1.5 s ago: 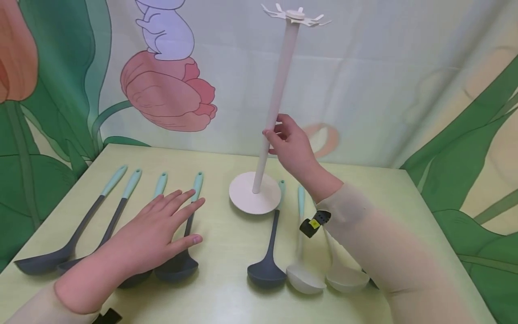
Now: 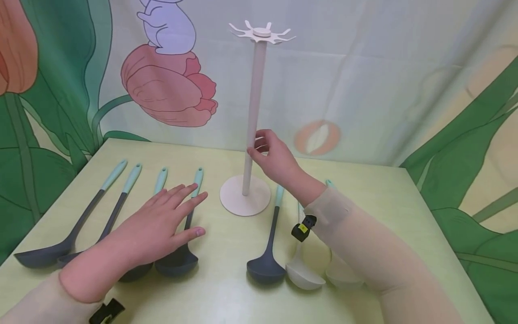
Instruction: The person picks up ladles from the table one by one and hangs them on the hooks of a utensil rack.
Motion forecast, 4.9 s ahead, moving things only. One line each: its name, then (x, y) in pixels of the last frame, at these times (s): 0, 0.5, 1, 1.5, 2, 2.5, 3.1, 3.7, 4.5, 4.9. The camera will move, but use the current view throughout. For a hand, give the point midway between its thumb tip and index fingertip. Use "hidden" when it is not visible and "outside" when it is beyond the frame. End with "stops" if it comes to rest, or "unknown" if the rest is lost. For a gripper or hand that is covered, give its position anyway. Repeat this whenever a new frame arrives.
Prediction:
dark ladle with mint handle: (352, 230) (352, 230) (352, 230) (352, 230) (352, 230) (352, 230) (354, 230) (358, 215) (344, 169) (333, 133)
left hand: (207, 206) (211, 174) (227, 148) (242, 139) (249, 141) stops
right hand: (247, 145) (285, 170) (327, 206) (345, 235) (345, 243) (343, 243) (347, 244) (352, 233) (333, 181) (319, 155)

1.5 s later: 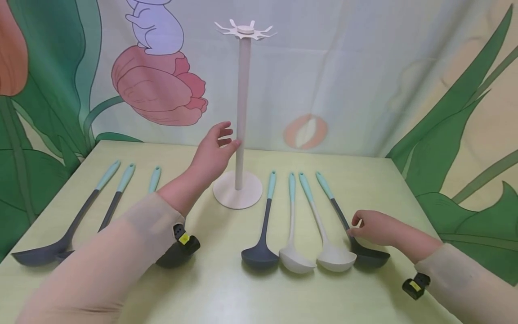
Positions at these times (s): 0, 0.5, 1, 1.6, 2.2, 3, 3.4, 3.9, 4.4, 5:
dark ladle with mint handle: (343, 219) (343, 219) (342, 219) (344, 218) (347, 204) (332, 160) (319, 126) (298, 101) (289, 98) (286, 97)
right hand: (335, 223) (336, 231) (334, 231) (338, 231) (342, 221) (322, 172) (307, 147) (287, 132) (282, 130) (279, 129)

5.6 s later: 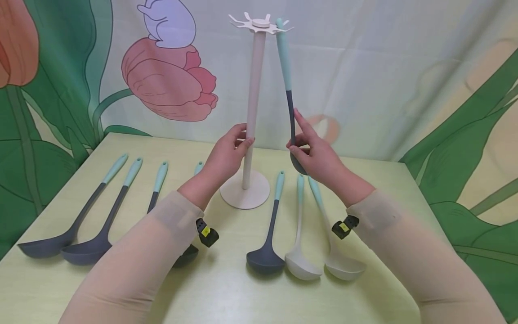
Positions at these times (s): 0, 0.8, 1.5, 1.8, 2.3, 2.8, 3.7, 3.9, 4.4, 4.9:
dark ladle with mint handle: (290, 97) (274, 95) (270, 93) stops
right hand: (281, 132) (260, 140) (258, 139) (261, 141) (287, 161) (307, 196) (314, 225) stops

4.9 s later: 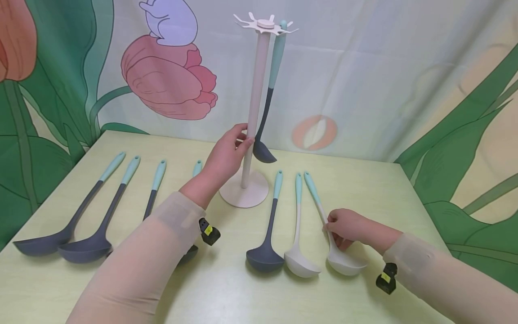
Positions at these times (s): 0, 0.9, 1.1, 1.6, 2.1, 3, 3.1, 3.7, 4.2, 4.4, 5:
white ladle with mint handle: (325, 223) (330, 184) (330, 163) (322, 118) (309, 107) (290, 108) (288, 108) (280, 103) stops
right hand: (313, 222) (314, 190) (313, 174) (303, 146) (293, 138) (276, 141) (273, 141) (266, 137) (275, 145) (282, 155) (293, 204)

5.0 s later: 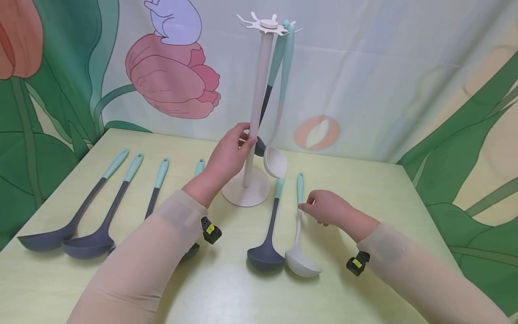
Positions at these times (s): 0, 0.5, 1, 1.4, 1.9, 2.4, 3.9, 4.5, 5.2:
white ladle with mint handle: (299, 224) (299, 224) (299, 224) (302, 223) (307, 217) (317, 195) (304, 127) (297, 124) (281, 120)
right hand: (294, 204) (289, 219) (289, 219) (290, 217) (294, 211) (302, 194) (288, 151) (283, 148) (268, 144)

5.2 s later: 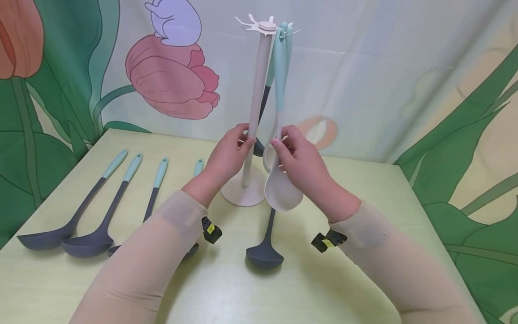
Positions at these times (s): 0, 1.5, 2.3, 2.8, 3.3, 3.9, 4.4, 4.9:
white ladle with mint handle: (279, 121) (269, 113) (279, 109) stops
right hand: (266, 144) (255, 144) (297, 173) (278, 203) (270, 214) (266, 218) stops

